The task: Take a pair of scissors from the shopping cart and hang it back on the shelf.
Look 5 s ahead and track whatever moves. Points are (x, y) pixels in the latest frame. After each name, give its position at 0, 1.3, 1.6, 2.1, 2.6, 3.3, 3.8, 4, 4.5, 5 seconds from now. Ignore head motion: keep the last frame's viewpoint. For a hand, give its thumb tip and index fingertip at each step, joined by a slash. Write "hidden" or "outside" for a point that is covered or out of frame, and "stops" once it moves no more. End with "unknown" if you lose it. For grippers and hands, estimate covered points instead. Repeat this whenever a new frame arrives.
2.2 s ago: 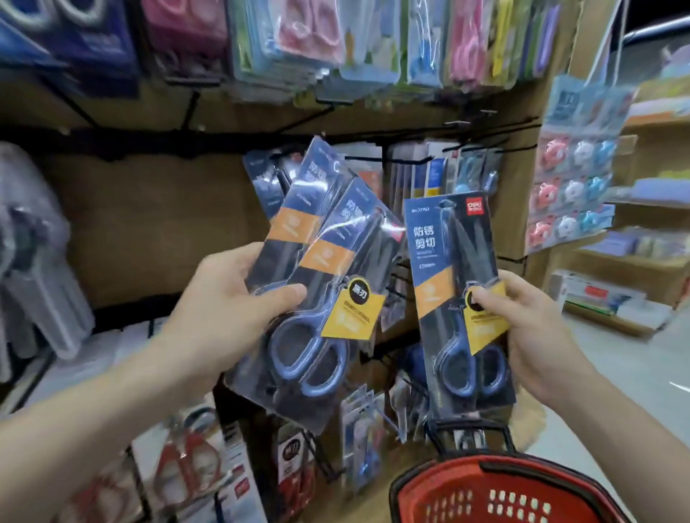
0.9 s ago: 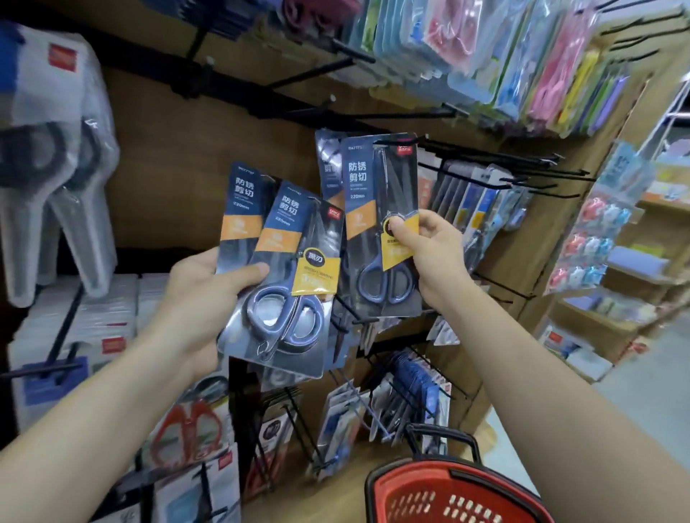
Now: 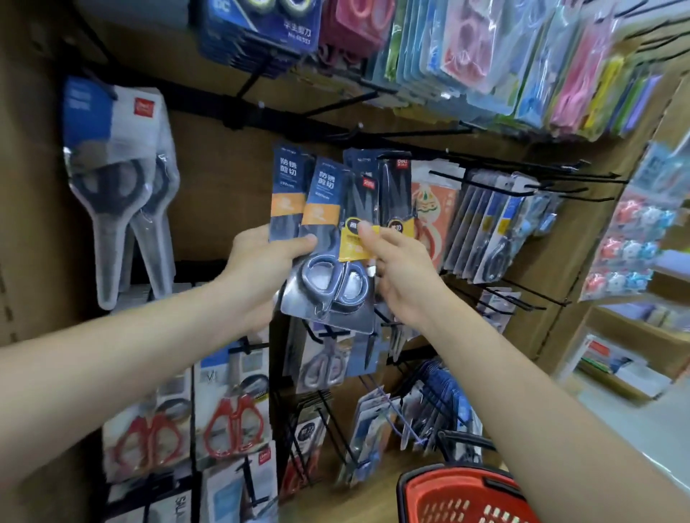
blue-handled scissors pack with yellow tag: (337, 246) (431, 238) (406, 241) (382, 227) (392, 198) hidden hidden hidden hidden hidden
blue-handled scissors pack with yellow tag: (288, 210) (315, 242) (316, 241) (314, 241) (344, 252) (452, 245) (424, 239) (402, 237) (385, 230) (379, 233)
blue-handled scissors pack with yellow tag: hidden hidden hidden hidden hidden (383, 227) (374, 227) (361, 218) hidden hidden
left hand: (316, 240)/(322, 232) (313, 237)/(305, 212) (316, 237)/(304, 208) (308, 236)/(297, 210) (331, 247)/(319, 228) (377, 232)/(354, 201) (383, 233)/(357, 219) (364, 210)/(349, 210) (370, 245)/(358, 228) (456, 319)/(439, 307)
right hand: (359, 225)/(349, 238) (442, 249)/(443, 237) (418, 238)/(414, 232) (393, 220)/(407, 223) (376, 228)/(356, 239) (487, 247)/(486, 222) (453, 235)/(457, 217) (431, 228)/(434, 216) (406, 248)/(417, 233) (474, 327)/(474, 308)

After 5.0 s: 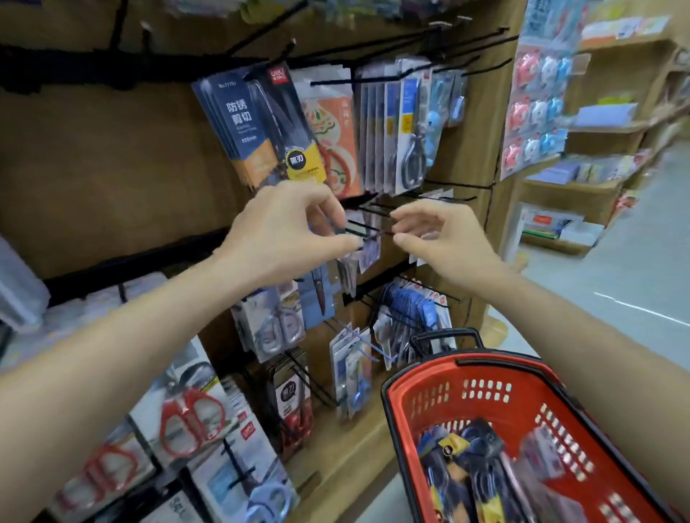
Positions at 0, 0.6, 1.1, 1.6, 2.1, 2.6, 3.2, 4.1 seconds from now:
black Deli scissors pack: hidden outside outside outside (546, 510) (536, 469) (611, 502) (626, 508)
left hand: (364, 237)/(343, 230) (478, 503)/(469, 479) outside/(471, 514) outside/(469, 515) (487, 509)/(467, 450) (491, 450)/(497, 448) (506, 497)/(486, 458) (509, 522)/(473, 475)
right hand: (398, 239)/(392, 220) (533, 499)/(518, 468) outside outside (596, 487)/(586, 497) (557, 502)/(548, 459) (599, 497)/(603, 509) (615, 502)/(616, 514)

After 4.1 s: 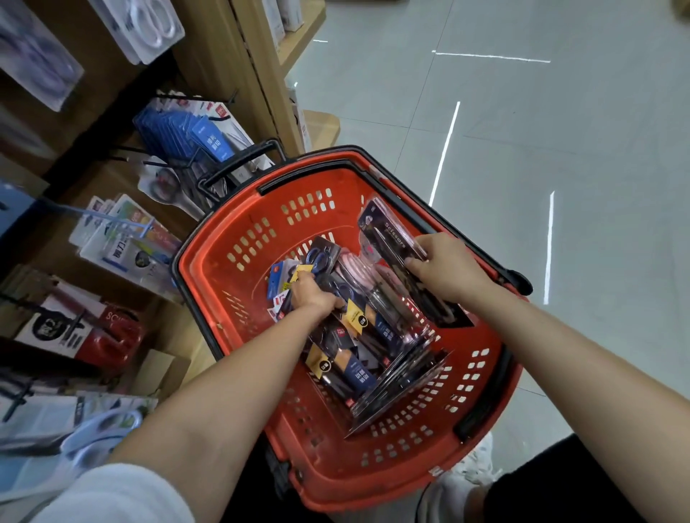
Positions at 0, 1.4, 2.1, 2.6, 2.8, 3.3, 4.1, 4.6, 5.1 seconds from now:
black Deli scissors pack: (408, 264) (431, 224) (433, 218) (425, 194) (384, 193) (123, 109) hidden hidden hidden
blue-handled scissors pack with yellow tag: (361, 320) (406, 257) (413, 255) (386, 232) (345, 222) (197, 222) hidden hidden hidden
blue-handled scissors pack with yellow tag: (336, 364) (336, 364) (330, 367) (265, 271) (215, 246) outside hidden hidden hidden
left hand: (349, 305)/(317, 284) (337, 271)/(323, 282) (318, 336)/(310, 329) (217, 258)/(224, 263) (183, 269)/(192, 262) (101, 313)/(46, 200) unknown
right hand: (407, 258)/(409, 267) (412, 268)/(421, 249) (419, 253)/(428, 231) (393, 231)/(406, 217) (356, 224)/(349, 217) (178, 160)/(172, 159) outside unknown

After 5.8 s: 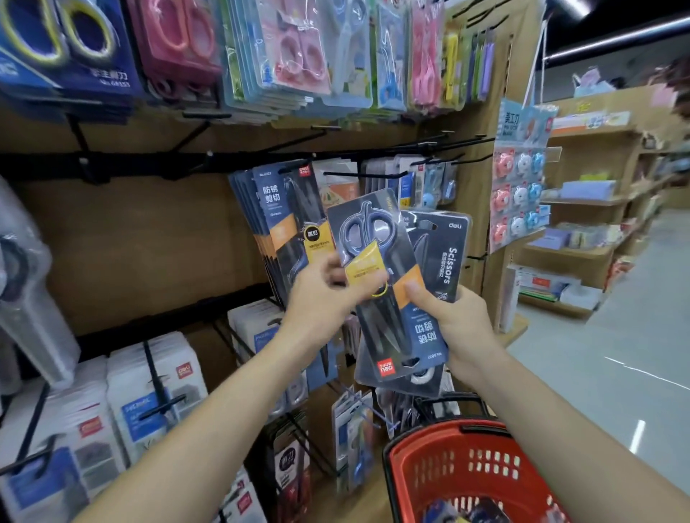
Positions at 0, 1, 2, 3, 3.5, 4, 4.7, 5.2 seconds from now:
black Deli scissors pack: (433, 275) (421, 313) (428, 347) (465, 302) (402, 258) (390, 246) (356, 277) (255, 254)
blue-handled scissors pack with yellow tag: (386, 286) (325, 250) (353, 275) (371, 312) (326, 249) (315, 247) (289, 189) (289, 189)
left hand: (379, 276)/(359, 262) (330, 244)/(315, 236) (382, 292)/(369, 286) (377, 284)/(373, 289) (308, 236)/(306, 244) (297, 224)/(295, 235) (341, 267)/(309, 245) (197, 213)/(197, 212)
right hand: (407, 289)/(410, 285) (431, 281)/(422, 286) (449, 323)/(425, 314) (484, 273)/(462, 267) (392, 226)/(388, 229) (387, 213)/(381, 214) (369, 241)/(355, 236) (266, 221)/(257, 214)

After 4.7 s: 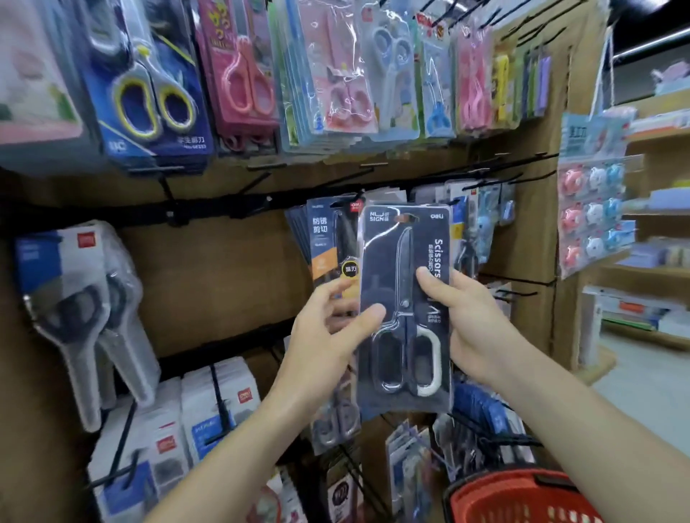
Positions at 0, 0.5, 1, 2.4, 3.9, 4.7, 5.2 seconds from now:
black Deli scissors pack: (405, 310) (307, 288) (277, 285) (250, 275) hidden hidden hidden
left hand: (389, 302)/(358, 278) (256, 252)/(256, 252) (240, 249)/(236, 253) (275, 293)/(269, 244) outside outside outside
right hand: (419, 272)/(404, 267) (317, 256)/(309, 250) (289, 290)/(304, 238) (349, 338)/(335, 304) outside outside outside

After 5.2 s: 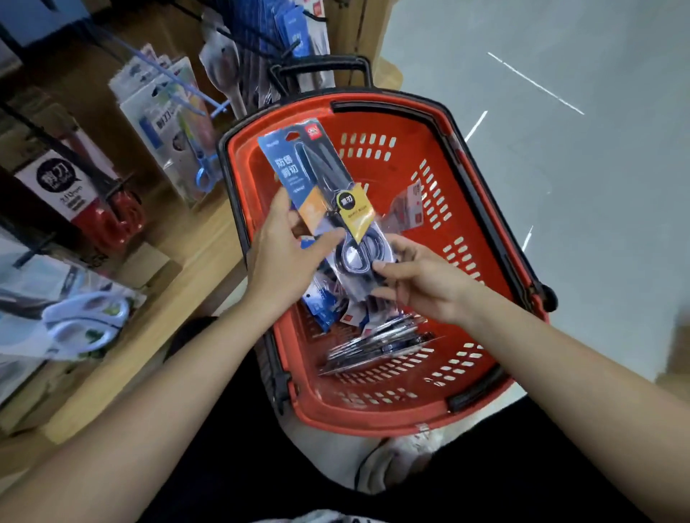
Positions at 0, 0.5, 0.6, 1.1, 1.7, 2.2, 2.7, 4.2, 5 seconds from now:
narrow blue scissors pack with yellow tag: (329, 207) (313, 204) (314, 205) (312, 205) (309, 201) (310, 201) (303, 191) (294, 157) (343, 165)
small blue scissors pack with white back: hidden (366, 357) (368, 351) (372, 291) (341, 279) (350, 268) hidden hidden hidden
bunch of white and black scissors packs: (374, 342) (374, 342) (374, 342) (374, 342) (374, 342) (363, 338) (386, 250) (393, 209) (387, 201)
left hand: (341, 227)/(314, 195) (307, 220)/(307, 201) (307, 221)/(307, 203) (304, 218)/(303, 205) (300, 216)/(300, 200) (300, 216)/(301, 201) (294, 208)/(295, 199) (333, 210)/(305, 184) (383, 186)/(339, 167)
right hand: (372, 272)/(359, 245) (415, 360)/(385, 328) (408, 333)/(389, 322) (411, 278)/(403, 275) (369, 315)/(355, 295) (397, 328)/(386, 319) (416, 272)/(404, 262) (436, 232)/(428, 232) (399, 246)/(390, 209)

